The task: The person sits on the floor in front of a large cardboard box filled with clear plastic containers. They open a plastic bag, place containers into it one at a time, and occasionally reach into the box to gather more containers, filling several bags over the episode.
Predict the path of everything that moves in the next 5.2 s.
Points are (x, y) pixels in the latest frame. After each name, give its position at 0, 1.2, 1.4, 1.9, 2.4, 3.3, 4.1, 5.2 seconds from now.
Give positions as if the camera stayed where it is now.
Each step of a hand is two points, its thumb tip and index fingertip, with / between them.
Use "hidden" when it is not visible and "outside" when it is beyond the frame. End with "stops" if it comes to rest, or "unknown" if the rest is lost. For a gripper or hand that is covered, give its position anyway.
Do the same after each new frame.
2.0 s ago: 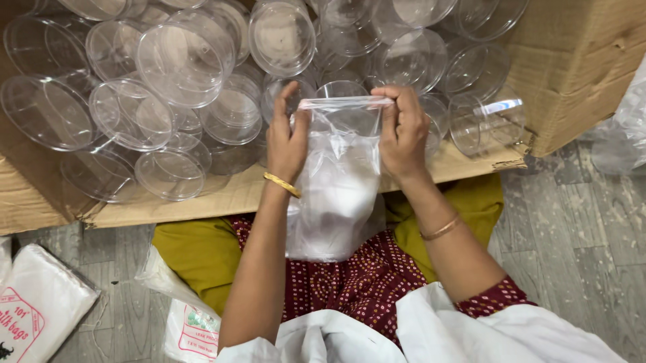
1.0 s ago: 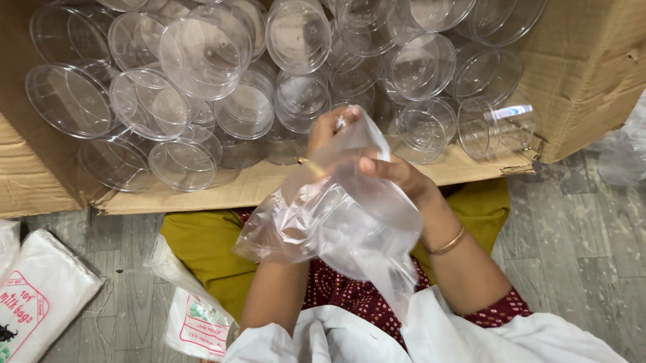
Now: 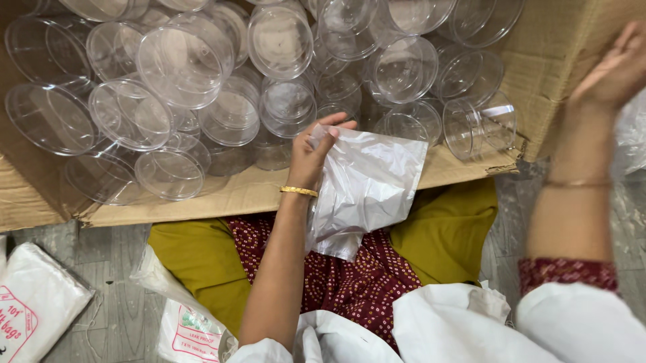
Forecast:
bunch of clear plastic bags: (363, 187) (355, 193) (354, 195) (351, 193) (326, 197) (324, 197) (321, 217) (304, 202)
clear round plastic container: hidden hidden hidden hidden hidden (329, 146) (326, 148) (316, 141)
clear plastic bag: hidden hidden hidden hidden (350, 163) (333, 177) (328, 187) (314, 156)
left hand: (338, 130)/(343, 115) (345, 140)/(345, 135) (346, 140)/(346, 136) (345, 136)/(349, 148) (306, 128)/(307, 140) (295, 146)/(288, 138) (290, 135)/(308, 137) (273, 88)/(277, 111)

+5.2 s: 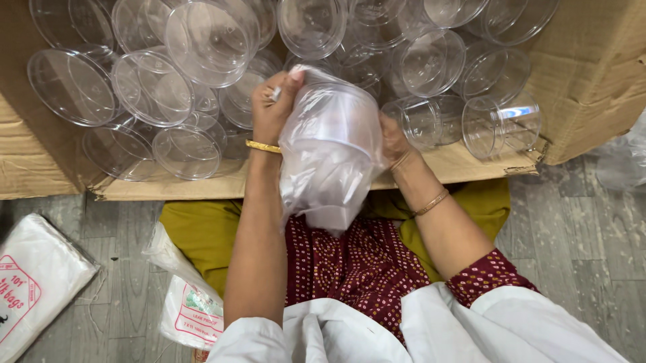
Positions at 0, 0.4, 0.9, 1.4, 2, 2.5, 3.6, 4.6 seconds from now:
bunch of clear plastic bags: (321, 192) (323, 212) (364, 183) (369, 183) (380, 184) (388, 180) (393, 204) (407, 220)
clear round plastic container: (336, 131) (355, 223) (607, 128) hidden hidden hidden hidden hidden
clear round plastic container: (501, 126) (501, 126) (501, 126) (501, 126) (501, 126) (501, 126) (501, 126) (494, 166)
clear plastic bag: (333, 146) (353, 208) (605, 118) hidden hidden hidden hidden hidden
clear plastic bag: hidden hidden hidden hidden hidden hidden (442, 196) (480, 213)
left hand: (299, 73)/(300, 98) (325, 104)/(322, 124) (348, 129)/(343, 109) (346, 127)/(352, 117) (365, 118)/(379, 126) (369, 122)/(380, 132) (405, 134)/(406, 152) (462, 131)/(472, 127)
right hand: (374, 103)/(337, 107) (372, 155)/(321, 171) (643, 93)/(601, 86) outside/(622, 23) (405, 158)/(410, 105) (435, 142)/(433, 120) (456, 141)/(445, 141) (532, 161)/(529, 159)

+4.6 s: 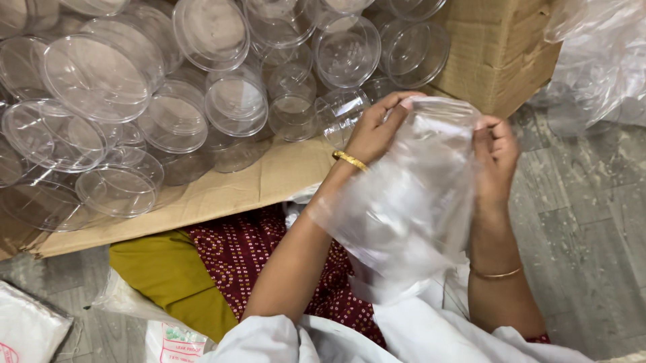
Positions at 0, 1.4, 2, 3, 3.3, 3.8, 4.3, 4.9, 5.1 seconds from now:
bunch of clear plastic bags: (368, 207) (388, 195) (381, 190) (352, 170) (357, 173) (380, 207) (380, 220) (407, 188) (412, 180)
clear round plastic container: (345, 114) (345, 114) (345, 114) (345, 114) (349, 111) (417, 143) (428, 196) (547, 184) (606, 106)
clear plastic bag: (419, 192) (605, 127) (605, 127) (605, 127) (605, 127) (605, 127) (605, 127) hidden hidden
clear plastic bag: hidden hidden hidden (377, 150) (371, 158) (418, 194) (421, 212) (559, 164) (602, 98)
left hand: (403, 107)/(413, 101) (426, 120)/(432, 115) (407, 126)/(410, 113) (338, 119)/(327, 123) (324, 100)/(312, 86) (380, 121)/(385, 131) (410, 128)/(403, 143) (414, 130)/(419, 107) (413, 132)/(418, 103)
right hand: (475, 124)/(473, 122) (587, 96)/(587, 83) (411, 135)/(408, 122) (416, 104)/(411, 103) (378, 91)/(376, 88) (441, 135)/(442, 133) (431, 168)/(421, 163) (609, 122)/(578, 134) outside/(641, 77)

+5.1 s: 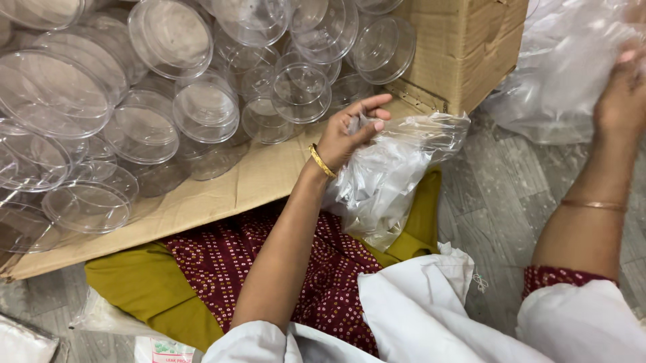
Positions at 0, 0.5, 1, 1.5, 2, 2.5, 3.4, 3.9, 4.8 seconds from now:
bunch of clear plastic bags: (386, 173) (372, 180) (356, 179) (351, 181) (341, 179) (321, 166) (341, 203) (259, 238) (352, 172)
clear round plastic container: hidden hidden hidden hidden hidden (309, 95) (387, 163) (382, 217) hidden
clear plastic bag: hidden hidden hidden hidden (354, 168) (335, 144) (388, 173) (368, 223) hidden
left hand: (383, 126)/(387, 97) (369, 126)/(374, 96) (342, 114)/(347, 103) (332, 109)/(338, 100) (310, 103)/(322, 117) (274, 96)/(269, 94) (336, 134)/(339, 144) (369, 97)/(361, 103) (322, 109)/(326, 96)
right hand: (617, 51)/(601, 57) (388, 123)/(385, 110) (369, 112)/(364, 106) (364, 112)/(360, 108) (377, 105)/(371, 122) (342, 76)/(343, 77) (416, 140)/(397, 141) (416, 158)/(369, 174) (619, 15)/(613, 8)

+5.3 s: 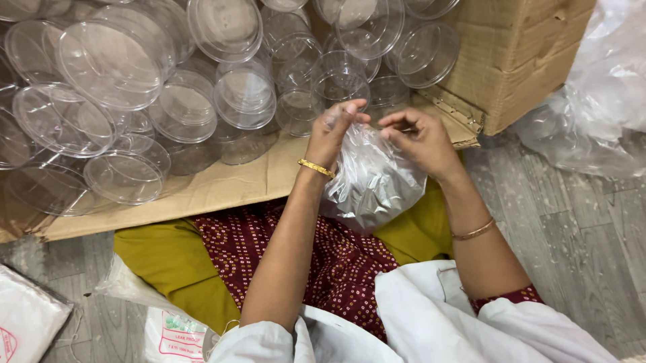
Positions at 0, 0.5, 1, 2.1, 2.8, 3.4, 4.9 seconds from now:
bunch of clear plastic bags: (371, 176) (373, 174) (371, 170) (352, 174) (325, 169) (346, 196) (325, 162)
clear round plastic container: (339, 80) (339, 80) (339, 80) (339, 80) (346, 87) (408, 137) hidden
clear plastic bag: hidden hidden hidden (316, 169) (293, 61) (379, 96) hidden
left hand: (353, 108)/(364, 102) (359, 117)/(362, 105) (357, 119)/(358, 106) (340, 111)/(355, 116) (315, 90)/(309, 84) (360, 131)/(361, 132) (376, 114)/(373, 113)
right hand: (381, 135)/(380, 118) (383, 131)/(383, 125) (390, 121)/(385, 116) (406, 97)/(398, 104) (374, 78)/(376, 71) (449, 121)/(437, 123) (551, 58)/(521, 43)

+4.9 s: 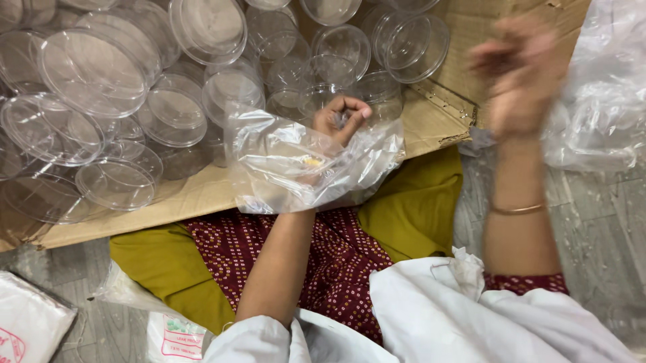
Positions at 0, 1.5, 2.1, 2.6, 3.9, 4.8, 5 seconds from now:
bunch of clear plastic bags: (318, 161) (317, 184) (325, 173) (327, 180) (350, 157) (341, 159) (342, 158)
clear round plastic container: (325, 103) hidden (335, 117) (348, 121) hidden hidden hidden
left hand: (368, 111)/(365, 111) (314, 115)/(299, 127) (305, 108)/(309, 112) (313, 93)/(315, 95) (340, 89)/(349, 89) (319, 84)/(331, 87) (337, 92)/(340, 83)
right hand: (544, 49)/(513, 34) (408, 93)/(406, 88) (366, 98)/(359, 94) (384, 81)/(375, 83) outside (361, 120)/(359, 112) (374, 108)/(373, 104)

